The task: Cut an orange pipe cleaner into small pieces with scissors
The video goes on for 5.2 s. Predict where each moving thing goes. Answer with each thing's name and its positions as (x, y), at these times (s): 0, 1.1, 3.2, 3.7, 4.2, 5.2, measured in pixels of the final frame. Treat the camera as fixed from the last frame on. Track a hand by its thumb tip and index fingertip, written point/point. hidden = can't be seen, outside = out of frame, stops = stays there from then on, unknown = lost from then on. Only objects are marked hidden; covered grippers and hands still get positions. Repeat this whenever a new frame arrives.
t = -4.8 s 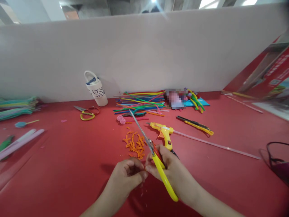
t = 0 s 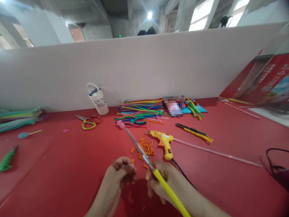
large yellow-and-red-handled scissors: (154, 169) (150, 172) hidden hidden (153, 179) (157, 172)
short orange pipe cleaner piece: (133, 162) (145, 180) (117, 157) (118, 157) (121, 158) (140, 169)
left hand: (135, 165)/(131, 167) (147, 182)/(145, 182) (122, 158)/(120, 159) (121, 159)/(120, 160) (123, 159)/(122, 161) (142, 173)/(139, 175)

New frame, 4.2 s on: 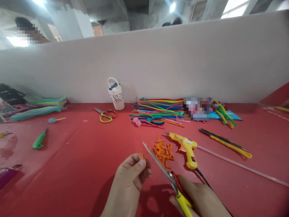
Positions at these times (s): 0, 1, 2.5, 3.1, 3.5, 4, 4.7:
large yellow-and-red-handled scissors: (175, 187) (184, 181) (171, 187) (190, 169) (188, 174) (180, 187) (171, 187)
short orange pipe cleaner piece: (143, 157) (163, 173) (140, 155) (170, 180) (176, 192) (147, 159) (142, 154)
left hand: (146, 160)/(144, 161) (166, 179)/(162, 180) (144, 159)/(146, 160) (173, 184)/(172, 190) (181, 196)/(176, 191) (151, 162)/(148, 163) (146, 159)/(146, 162)
right hand: (170, 192)/(179, 200) (172, 187)/(190, 193) (169, 197)/(179, 201) (172, 175)/(173, 181) (172, 182)/(180, 190) (172, 202)/(181, 194) (170, 200)/(180, 197)

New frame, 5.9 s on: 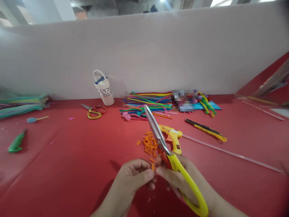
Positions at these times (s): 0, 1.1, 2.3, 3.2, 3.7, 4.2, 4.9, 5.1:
large yellow-and-red-handled scissors: (170, 156) (171, 163) (157, 173) (166, 160) (166, 163) (169, 162) (170, 158) (174, 158)
short orange pipe cleaner piece: (153, 168) (152, 166) (128, 148) (153, 168) hidden hidden hidden hidden
left hand: (156, 172)/(155, 175) (156, 171)/(152, 171) (131, 151)/(131, 154) (152, 170)/(153, 174) (145, 169)/(148, 173) (145, 168)/(146, 172) (159, 173)/(160, 181) (157, 172)/(159, 180)
right hand: (153, 166)/(156, 167) (159, 169)/(171, 176) (157, 180)/(165, 179) (154, 170)/(157, 168) (157, 172)/(165, 175) (159, 172)/(169, 176) (160, 170)/(168, 170) (166, 169)/(175, 171)

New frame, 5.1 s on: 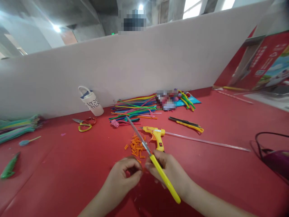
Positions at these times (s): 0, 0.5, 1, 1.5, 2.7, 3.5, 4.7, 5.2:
large yellow-and-red-handled scissors: (151, 156) (168, 134) (160, 139) (154, 143) (149, 141) (144, 147) (146, 164) (145, 163)
short orange pipe cleaner piece: hidden hidden hidden hidden hidden (138, 165) (140, 171) (130, 155)
left hand: (138, 172)/(140, 178) (152, 141)/(151, 136) (138, 152)/(141, 154) (124, 141)/(129, 140) (125, 153)/(125, 154) (134, 162)/(136, 168) (144, 174)/(141, 174) (132, 159)/(131, 160)
right hand: (144, 167)/(152, 167) (156, 140)/(161, 146) (149, 148)/(159, 154) (149, 157)/(151, 155) (152, 151)/(151, 148) (135, 158)/(142, 165) (140, 174)/(147, 173) (137, 172)/(151, 168)

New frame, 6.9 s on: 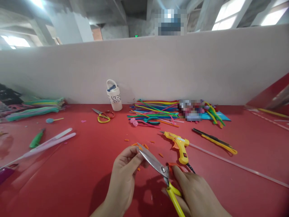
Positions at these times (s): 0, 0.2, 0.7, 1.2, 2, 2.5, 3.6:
large yellow-and-red-handled scissors: (166, 176) (167, 176) (171, 176) (171, 171) (166, 174) (166, 178) (166, 179)
left hand: (143, 152)/(144, 154) (144, 153)/(144, 154) (145, 152)/(145, 156) (145, 154)/(145, 152) (141, 151)/(140, 152) stops
right hand: (166, 185)/(171, 181) (166, 185)/(170, 180) (168, 179)/(174, 182) (166, 175)/(176, 178) (162, 181)/(171, 179) (163, 187)/(172, 185) (163, 190)/(171, 188)

